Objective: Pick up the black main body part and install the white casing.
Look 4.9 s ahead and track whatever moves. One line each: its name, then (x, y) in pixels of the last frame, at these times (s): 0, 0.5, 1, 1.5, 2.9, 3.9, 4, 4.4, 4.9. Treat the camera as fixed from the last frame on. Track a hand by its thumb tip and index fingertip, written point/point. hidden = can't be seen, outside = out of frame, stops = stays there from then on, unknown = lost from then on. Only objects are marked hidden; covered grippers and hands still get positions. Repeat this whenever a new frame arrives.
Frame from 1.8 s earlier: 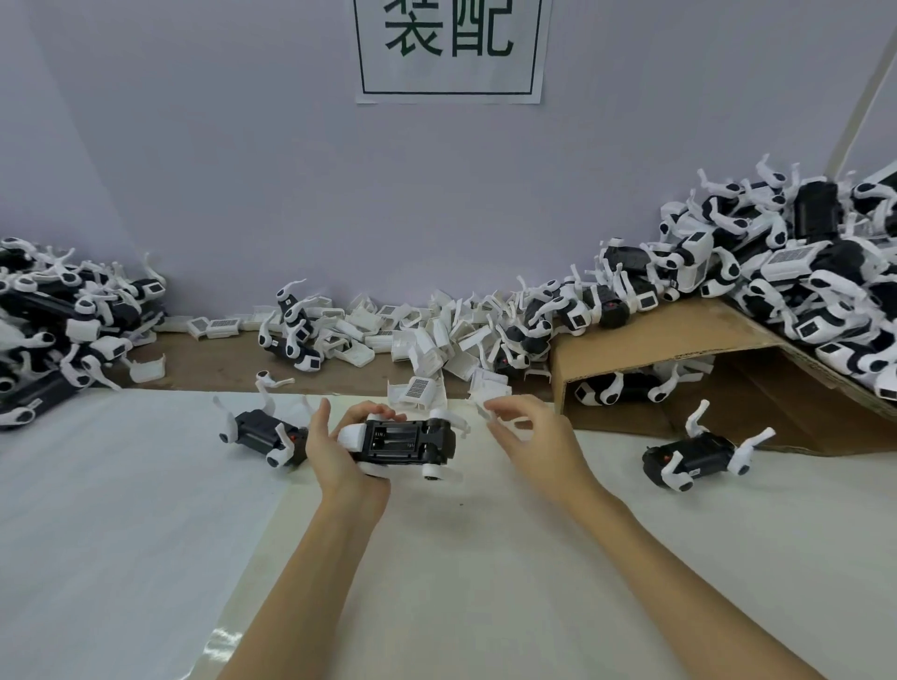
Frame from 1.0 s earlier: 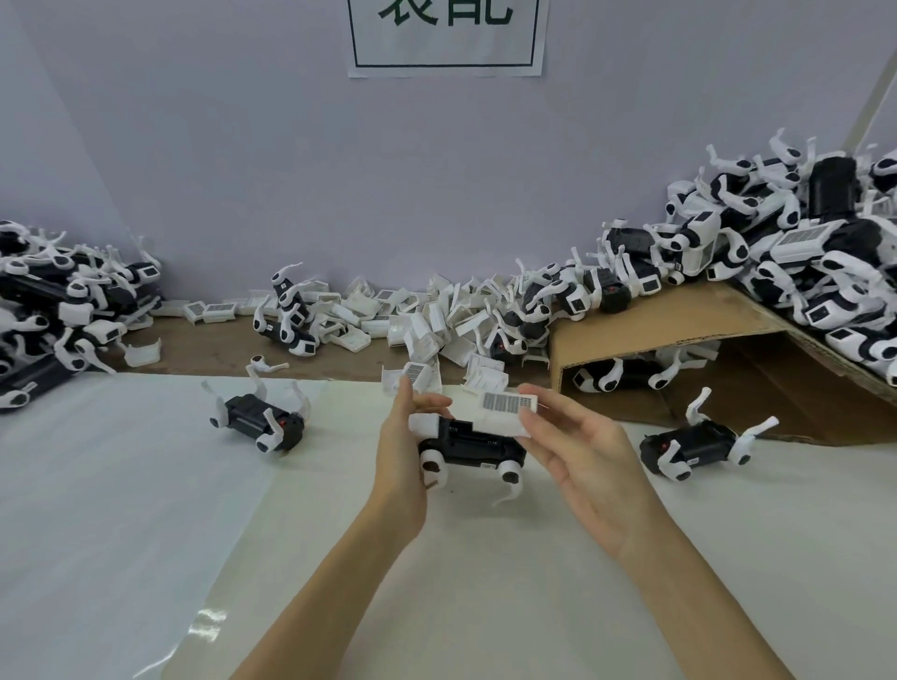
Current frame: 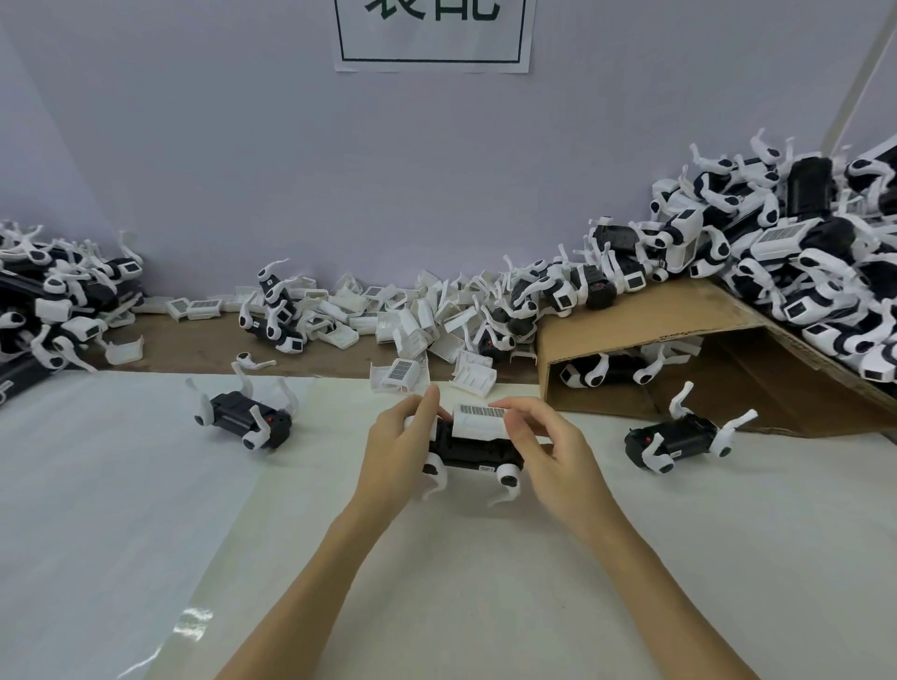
black and white robot dog body: (472, 447) (471, 456) (482, 425) (481, 429) (480, 439) (482, 446) (483, 442) stops
white casing with grille: (481, 421) (471, 446) (488, 432) (490, 438) (490, 446) (494, 456) (492, 449) (489, 441) (502, 439)
left hand: (430, 385)/(447, 424) (465, 417)/(473, 433) (483, 437)/(461, 374) (481, 450)/(474, 412) (484, 450)/(471, 428) (487, 463)/(481, 420) (484, 461)/(476, 422) (481, 452)/(474, 415) (500, 430)/(486, 419)
right hand: (505, 412)/(489, 408) (483, 444)/(478, 431) (473, 449)/(484, 427) (478, 448)/(490, 415) (479, 460)/(477, 415) (472, 481)/(485, 444) (476, 468)/(480, 441) (474, 456)/(481, 391) (469, 473)/(481, 390)

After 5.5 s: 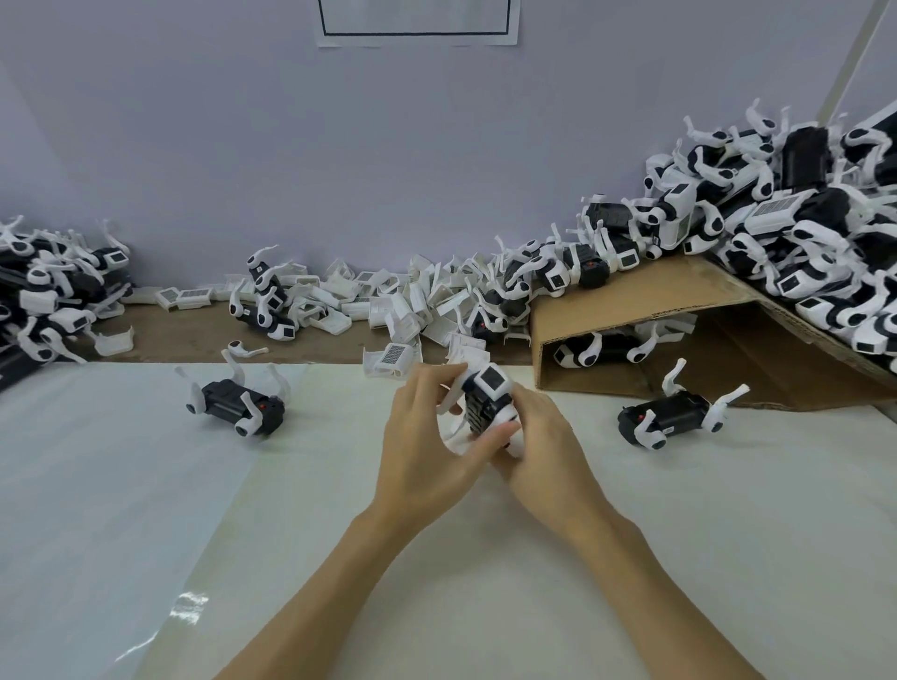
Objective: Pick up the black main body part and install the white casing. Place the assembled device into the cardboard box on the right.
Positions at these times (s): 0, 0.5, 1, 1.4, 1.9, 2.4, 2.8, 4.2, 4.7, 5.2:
black and white robot dog body: (486, 404) (489, 405) (455, 381) (436, 409) (432, 416) outside outside stops
white casing with grille: (510, 425) (515, 416) (461, 373) (437, 395) (439, 408) (667, 260) outside stops
black and white robot dog body: (240, 405) (240, 405) (240, 405) (240, 405) (240, 405) (240, 405) (238, 388) (466, 387) (475, 400) (474, 400)
left hand: (511, 424)/(469, 376) (482, 383)/(472, 380) (435, 368)/(446, 357) (407, 362)/(426, 365) (422, 368)/(421, 344) (350, 373)/(326, 350) (311, 416)/(286, 391) (438, 380)/(443, 364) (414, 362)/(442, 362) (444, 374)/(458, 372)
right hand: (484, 433)/(481, 394) (497, 433)/(482, 382) (486, 394)/(477, 394) (458, 411)/(458, 436) (444, 436)/(461, 449) (629, 203)/(595, 218) (507, 394)/(487, 396) (487, 393)/(483, 378) (507, 388)/(508, 370) (511, 385)/(511, 364)

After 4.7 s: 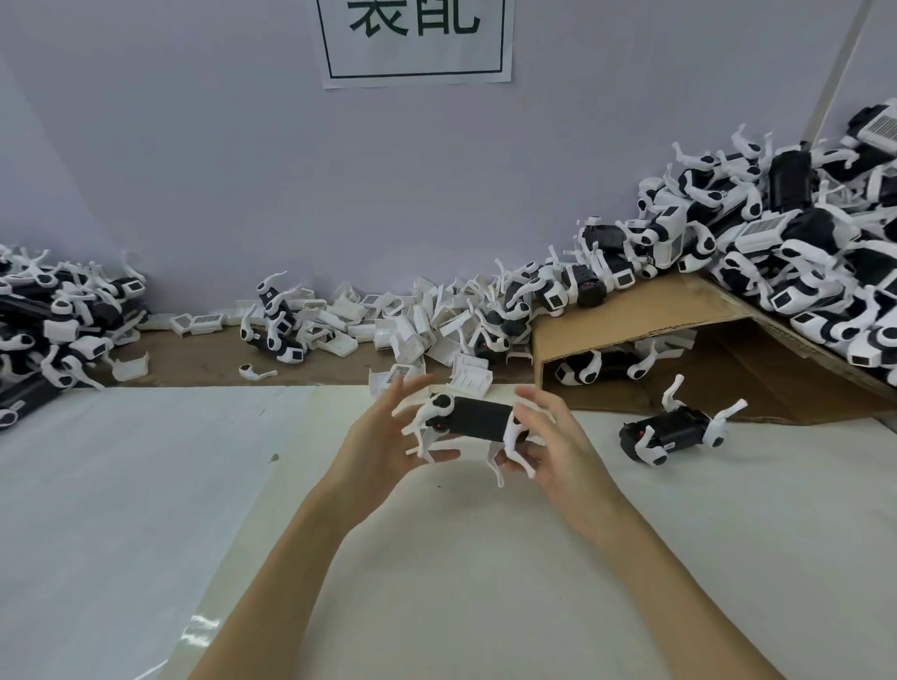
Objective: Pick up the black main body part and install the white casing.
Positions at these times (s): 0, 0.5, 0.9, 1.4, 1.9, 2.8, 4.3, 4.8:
black and white robot dog body: (476, 419) (474, 420) (469, 409) (484, 430) (465, 445) (405, 431) (377, 430) (394, 436)
white casing with grille: (471, 379) (471, 379) (471, 379) (471, 379) (471, 379) (471, 379) (468, 375) (478, 396)
left hand: (418, 383)/(446, 382) (447, 394)/(461, 391) (432, 404)/(480, 426) (445, 381)/(473, 384) (450, 384)/(456, 398) (307, 369)/(376, 395) (318, 383)/(362, 407) (335, 384)/(377, 410)
right hand: (508, 406)/(509, 389) (511, 404)/(512, 383) (498, 445)/(476, 410) (475, 443)/(484, 417) (457, 467)/(471, 419) (434, 475)/(456, 400) (460, 403)/(461, 387) (488, 403)/(488, 383)

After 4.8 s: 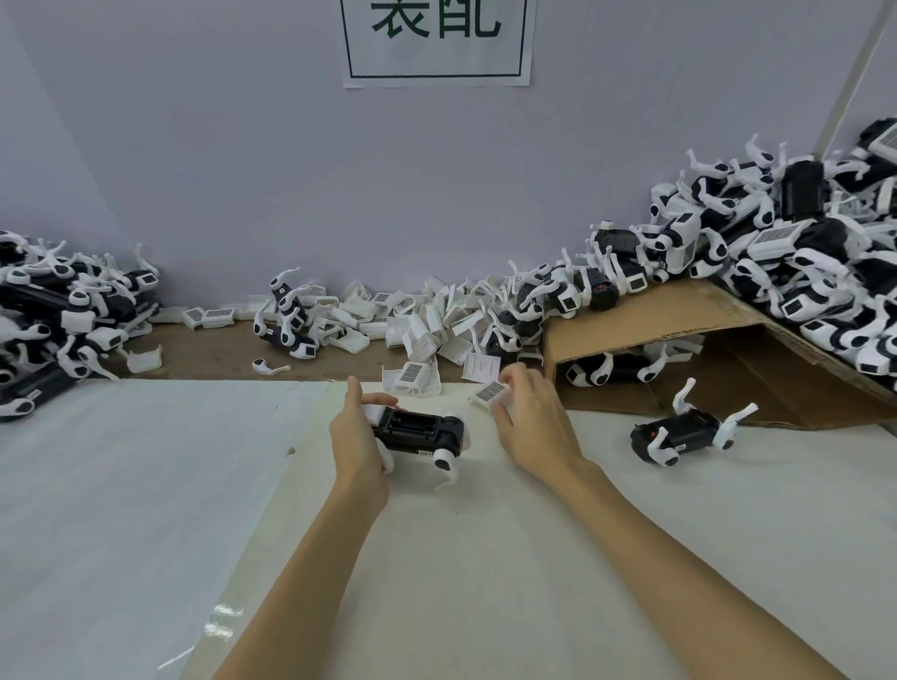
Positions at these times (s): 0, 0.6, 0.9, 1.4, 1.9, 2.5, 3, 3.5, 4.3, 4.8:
black and white robot dog body: (416, 432) (433, 432) (462, 439) (464, 444) (463, 443) (465, 426) (468, 422) (469, 421) (479, 456) (474, 420)
white casing with grille: (491, 395) (509, 405) (505, 400) (470, 421) (466, 429) (471, 420) (477, 417) (479, 417) (485, 453) (479, 426)
left hand: (353, 380)/(394, 406) (375, 367)/(416, 405) (416, 361)/(446, 401) (420, 365)/(451, 409) (410, 369)/(447, 409) (435, 366)/(455, 401) (441, 369)/(448, 413) (449, 373)/(456, 410) (463, 416)/(477, 399) (476, 437)/(458, 367)
right hand: (502, 402)/(502, 383) (509, 387)/(503, 383) (513, 405)/(501, 371) (480, 435)/(466, 400) (472, 439)/(458, 407) (467, 450)/(466, 396) (471, 444)/(477, 392) (476, 441)/(475, 392) (487, 437)/(475, 395) (478, 442)/(494, 400)

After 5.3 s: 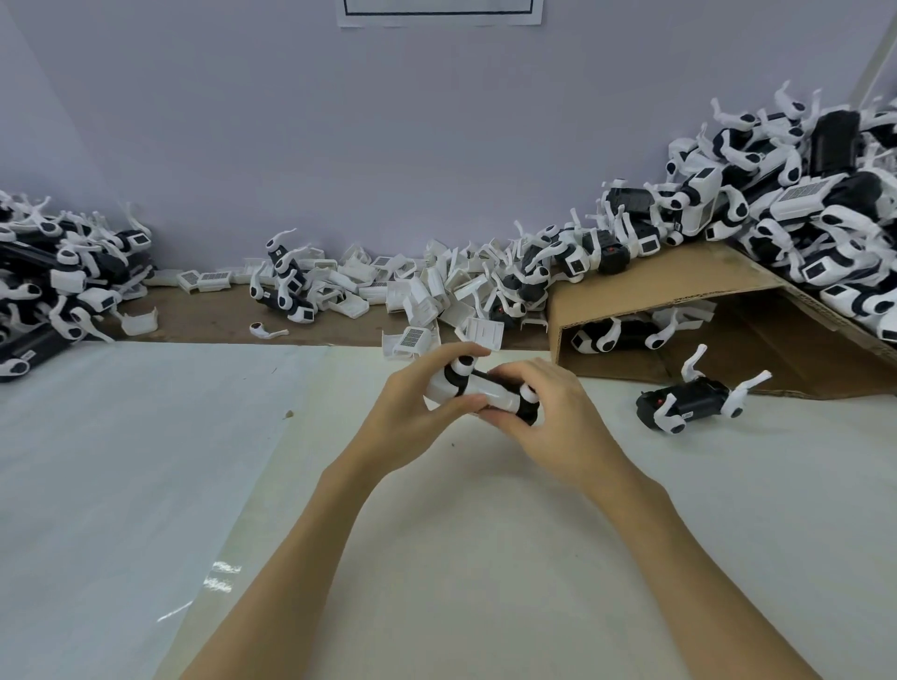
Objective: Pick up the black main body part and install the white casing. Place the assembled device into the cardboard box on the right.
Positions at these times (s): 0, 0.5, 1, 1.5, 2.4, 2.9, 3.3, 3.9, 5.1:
black and white robot dog body: (484, 391) (474, 385) (481, 377) (492, 372) outside hidden hidden hidden hidden
white casing with grille: (491, 394) (492, 390) (501, 382) (514, 374) hidden hidden hidden hidden hidden
left hand: (481, 397)/(481, 355) (482, 378)/(473, 349) (511, 395)/(455, 361) (464, 335)/(468, 367) (385, 321)/(438, 355) (383, 334)/(394, 367) (131, 325)/(92, 274) (113, 317)/(92, 286) (485, 383)/(468, 389)
right hand: (477, 413)/(491, 373) (472, 429)/(486, 364) (491, 404)/(496, 348) (501, 399)/(498, 342) (730, 137)/(677, 177) (450, 355)/(427, 360) (423, 334)/(390, 339) (395, 351)/(365, 368) (523, 357)/(501, 344)

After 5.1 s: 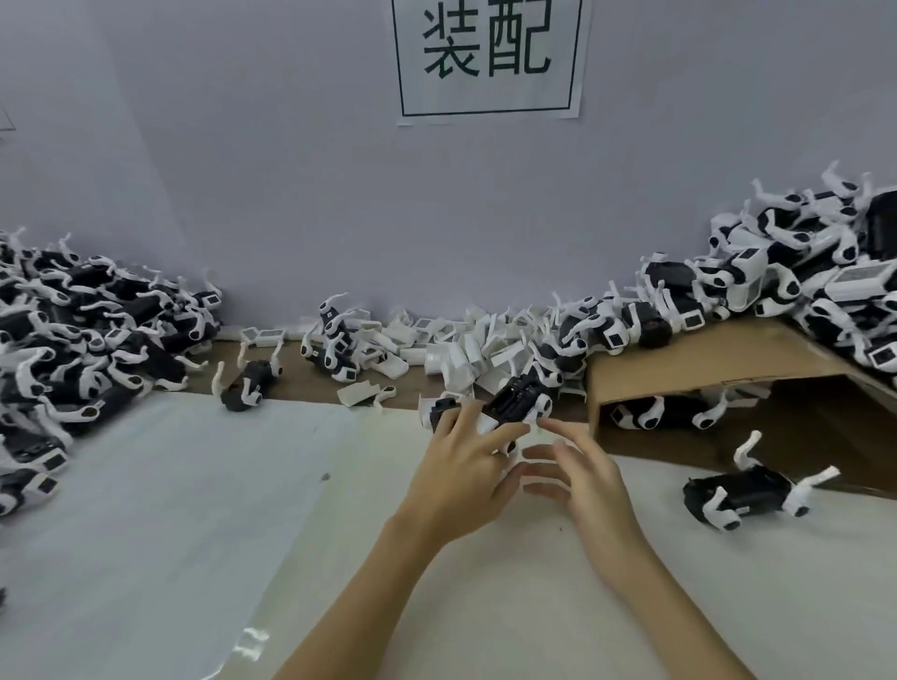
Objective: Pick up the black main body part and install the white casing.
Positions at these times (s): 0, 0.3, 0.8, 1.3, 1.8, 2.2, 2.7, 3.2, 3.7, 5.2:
black and white robot dog body: (516, 402) (530, 414) (607, 414) (543, 439) (544, 465) (538, 457) (527, 447) (533, 457) (529, 441) (465, 454)
black and white robot dog body: (444, 414) (448, 423) (457, 448) (383, 423) (368, 417) stops
left hand: (519, 460)/(501, 464) (526, 460)/(517, 465) (589, 500)/(567, 484) (537, 472)/(497, 425) (500, 476)/(520, 438) (514, 433)/(499, 422) (489, 454)/(501, 414) (475, 412)/(509, 412) (504, 437)/(503, 426) (449, 403)/(454, 436)
right hand: (559, 435)/(536, 421) (570, 411)/(566, 411) (646, 405)/(603, 407) (588, 421)/(579, 440) (579, 422)/(552, 440) (570, 424)/(551, 433) (545, 454)/(549, 409) (574, 424)/(513, 445) (535, 459)/(543, 428) (468, 427)/(479, 465)

